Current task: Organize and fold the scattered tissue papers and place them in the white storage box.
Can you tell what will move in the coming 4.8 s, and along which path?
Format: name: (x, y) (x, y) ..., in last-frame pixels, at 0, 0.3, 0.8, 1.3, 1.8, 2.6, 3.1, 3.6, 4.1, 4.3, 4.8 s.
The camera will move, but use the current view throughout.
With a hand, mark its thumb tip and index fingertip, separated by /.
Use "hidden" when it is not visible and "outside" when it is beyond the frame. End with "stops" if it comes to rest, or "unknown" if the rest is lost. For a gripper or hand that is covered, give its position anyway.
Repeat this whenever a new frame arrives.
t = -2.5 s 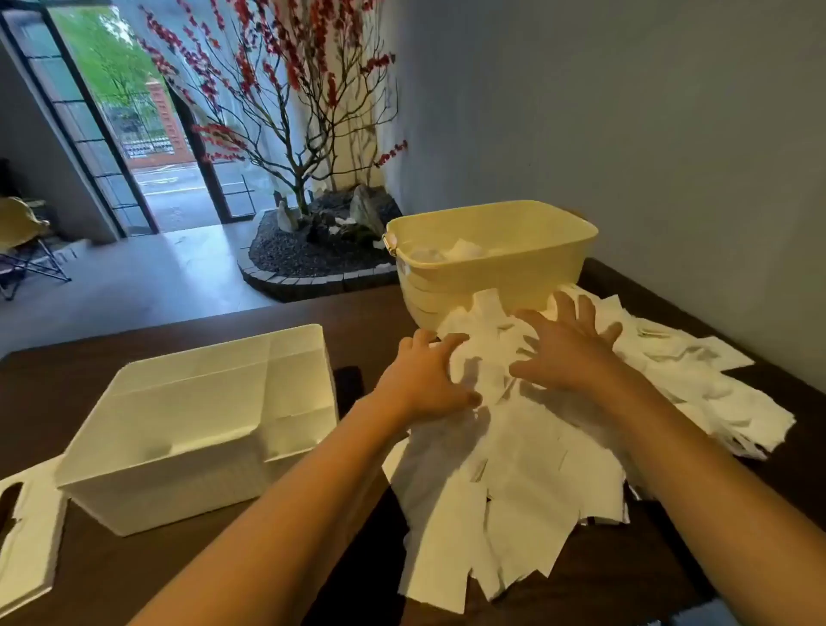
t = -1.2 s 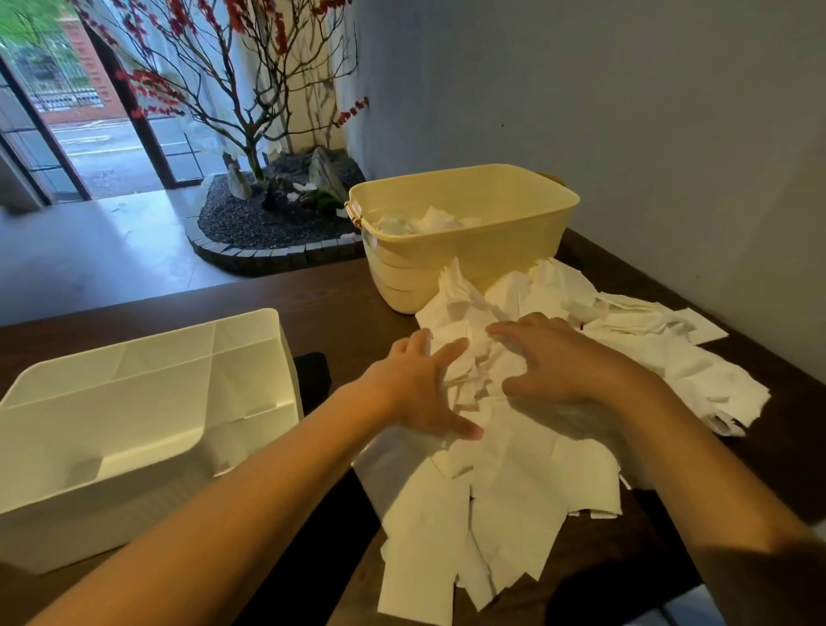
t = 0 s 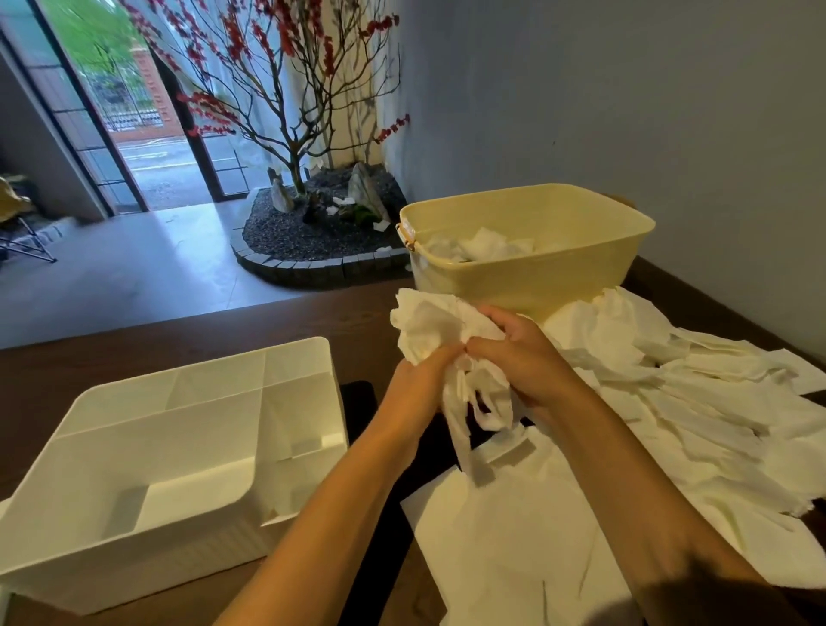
bunch of white tissues: (449, 342) (462, 352) (432, 338) (454, 350) (444, 347) (409, 379) (426, 382) (432, 363) (387, 375) (387, 395) (435, 384)
left hand: (458, 345)/(467, 332) (457, 381)/(469, 342) (405, 387)/(418, 362) (461, 392)/(439, 351) (423, 360)/(404, 316) (389, 356)/(419, 351) (414, 418)/(428, 350) (373, 386)/(388, 357) (324, 343)/(349, 307) (321, 351)/(343, 320) (437, 364)/(443, 350)
right hand: (453, 342)/(448, 315) (487, 327)/(485, 312) (453, 341)/(450, 293) (463, 353)/(477, 306) (484, 322)/(477, 307) (400, 392)/(395, 326) (447, 365)/(449, 327) (475, 351)/(479, 310) (439, 392)/(423, 297) (433, 406)/(410, 292) (448, 388)/(440, 289)

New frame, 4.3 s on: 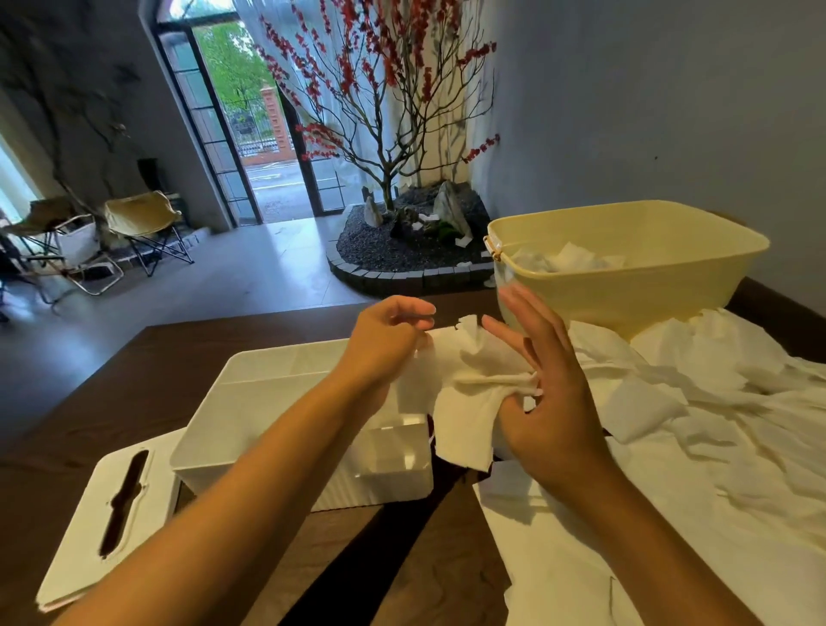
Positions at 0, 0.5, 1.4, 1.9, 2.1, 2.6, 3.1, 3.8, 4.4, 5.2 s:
bunch of white tissues: (471, 378) (514, 376) (502, 350) (499, 366) (513, 354) (503, 357) (476, 367) (478, 382) (504, 383) (473, 363)
left hand: (414, 339)/(436, 313) (516, 360)/(523, 348) (471, 328)/(472, 315) (473, 342)/(482, 331) (486, 348)/(496, 345) (497, 367)/(477, 338) (478, 366)/(460, 337) (478, 371)/(455, 342) (483, 381)/(459, 324) (458, 357)/(446, 297)
right hand: (512, 392)/(500, 287) (526, 382)/(525, 291) (551, 346)/(540, 353) (509, 357)/(502, 346) (527, 359)/(515, 335) (512, 361)/(520, 325) (542, 399)/(515, 334) (488, 388)/(511, 401) (547, 356)/(545, 320) (535, 338)/(539, 331)

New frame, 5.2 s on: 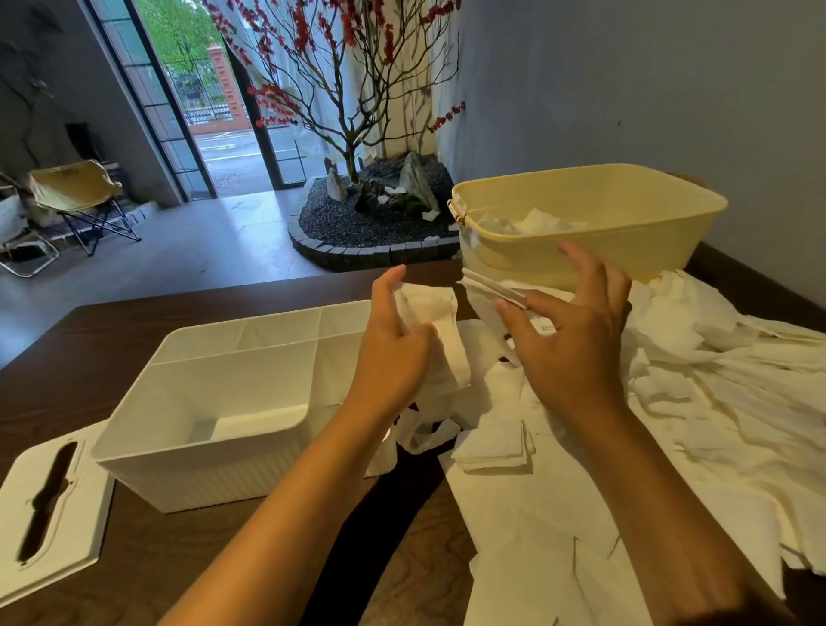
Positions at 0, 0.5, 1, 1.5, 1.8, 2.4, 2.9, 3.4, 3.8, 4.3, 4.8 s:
bunch of white tissues: (436, 330) (478, 344) (471, 351) (369, 448) (348, 478) (358, 495) (420, 389) (422, 385) (419, 375) (450, 419) (405, 380)
left hand: (421, 326)/(407, 261) (450, 299)/(452, 306) (480, 356)/(496, 328) (365, 454)/(370, 414) (324, 485)/(318, 469) (347, 514)/(334, 475) (423, 391)/(421, 364) (427, 394)/(426, 364) (417, 392)/(422, 373) (437, 381)/(455, 364) (408, 377)/(411, 362)
right hand: (500, 302)/(505, 295) (498, 305)/(472, 288) (479, 310)/(495, 334) (386, 443)/(369, 401) (362, 480)/(370, 451) (372, 487)/(371, 463) (496, 379)/(482, 359) (476, 419)/(472, 439) (476, 404)/(473, 425) (462, 393)/(453, 397) (484, 358)/(497, 316)

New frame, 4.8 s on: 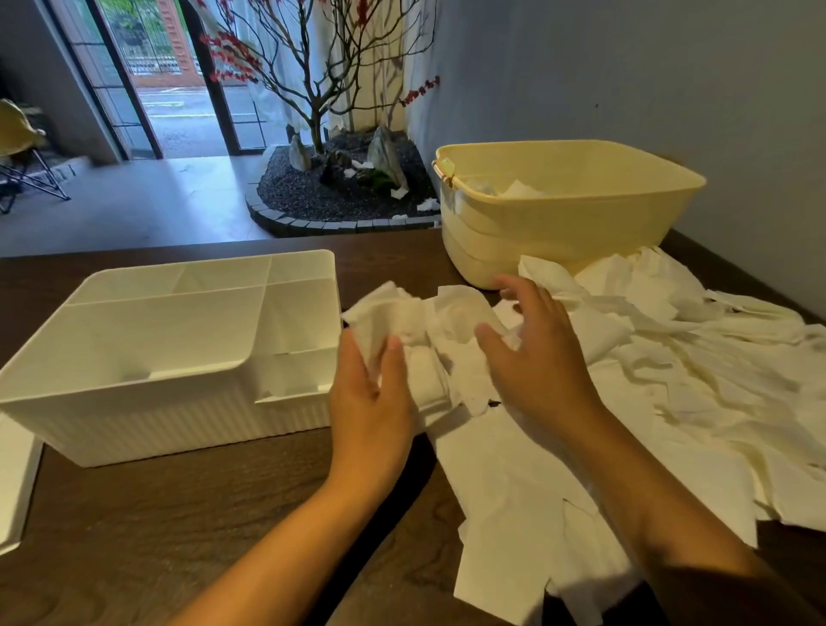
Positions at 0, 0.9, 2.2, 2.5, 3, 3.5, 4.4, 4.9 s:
bunch of white tissues: (394, 338) (393, 332) (390, 329) (396, 331) (454, 362) (441, 367) (313, 428) (290, 462)
left hand: (397, 336)/(400, 319) (393, 346)/(390, 332) (393, 342)/(381, 312) (400, 342)/(385, 312) (413, 348)/(415, 324) (458, 351)/(440, 325) (300, 432)/(295, 397) (260, 487)/(256, 423)
right hand: (475, 319)/(489, 277) (516, 305)/(523, 251) (506, 320)/(482, 302) (545, 287)/(530, 257) (500, 308)/(478, 303) (464, 337)/(450, 348) (340, 428)/(326, 386) (303, 472)/(306, 436)

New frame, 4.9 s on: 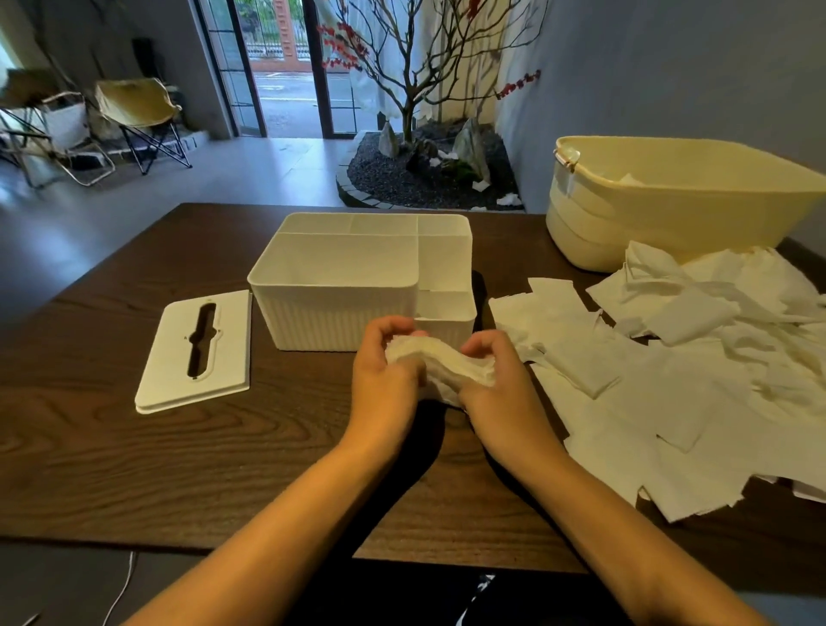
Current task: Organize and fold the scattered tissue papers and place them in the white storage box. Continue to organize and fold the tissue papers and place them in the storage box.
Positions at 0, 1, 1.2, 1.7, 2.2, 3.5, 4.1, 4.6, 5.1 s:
bunch of white tissues: (439, 365) (362, 215) (351, 220) (330, 278) (299, 300) (316, 317) (302, 322) (303, 327) (308, 312)
white compartment storage box: (365, 280) (365, 280) (372, 295) (379, 305) (387, 321) (393, 320) (389, 318) (382, 313) (371, 310)
left hand: (415, 380)/(418, 332) (288, 209)/(286, 194) (300, 241)/(296, 210) (294, 259)/(303, 240) (289, 275)/(297, 250) (284, 265)/(291, 247) (281, 267)/(279, 242) (272, 264)/(270, 237) (263, 260)/(261, 237)
right hand: (446, 375)/(454, 347) (378, 186)/(365, 178) (364, 194)/(349, 183) (331, 236)/(328, 239) (296, 294)/(296, 296) (307, 354)/(314, 348) (295, 330)/(318, 325) (301, 332)/(282, 316) (288, 286)/(294, 280)

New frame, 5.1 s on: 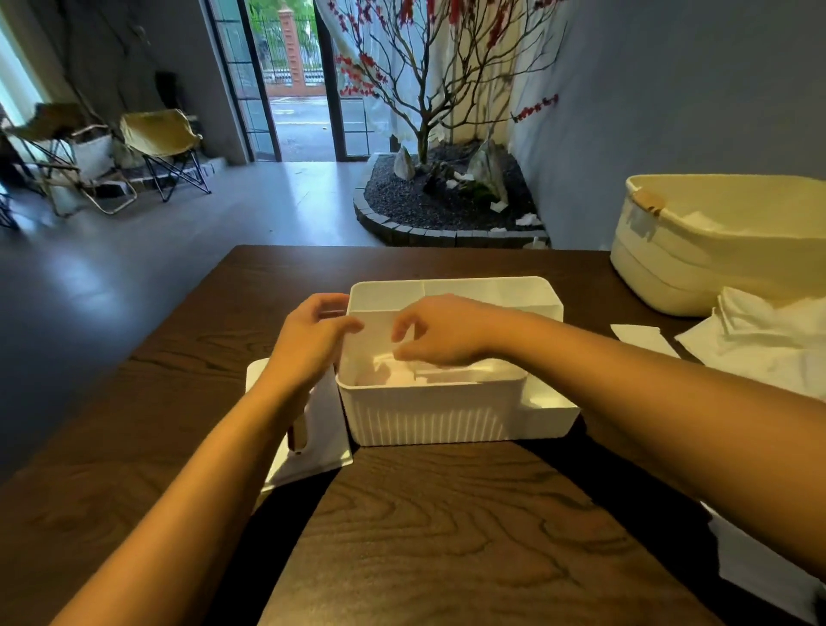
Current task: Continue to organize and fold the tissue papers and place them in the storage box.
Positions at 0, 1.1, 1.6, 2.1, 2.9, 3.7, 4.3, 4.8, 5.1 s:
white compartment storage box: (454, 364) (377, 361) stops
bunch of white tissues: (768, 355) (825, 358) (811, 350) (819, 306) (796, 357) outside outside (698, 306) (687, 310)
left hand: (358, 322)/(353, 297) (817, 396)/(783, 316) (812, 380)/(772, 329) (796, 306)/(802, 296) (763, 358)/(738, 330) (788, 397)/(760, 345) (799, 276)/(714, 245) (661, 322)/(648, 300) (667, 306)/(647, 280)
right hand: (391, 352)/(389, 341) outside (817, 378)/(816, 346) (803, 345)/outside outside outside outside/(824, 258) (715, 310)/(674, 297) (688, 276)/(691, 258)

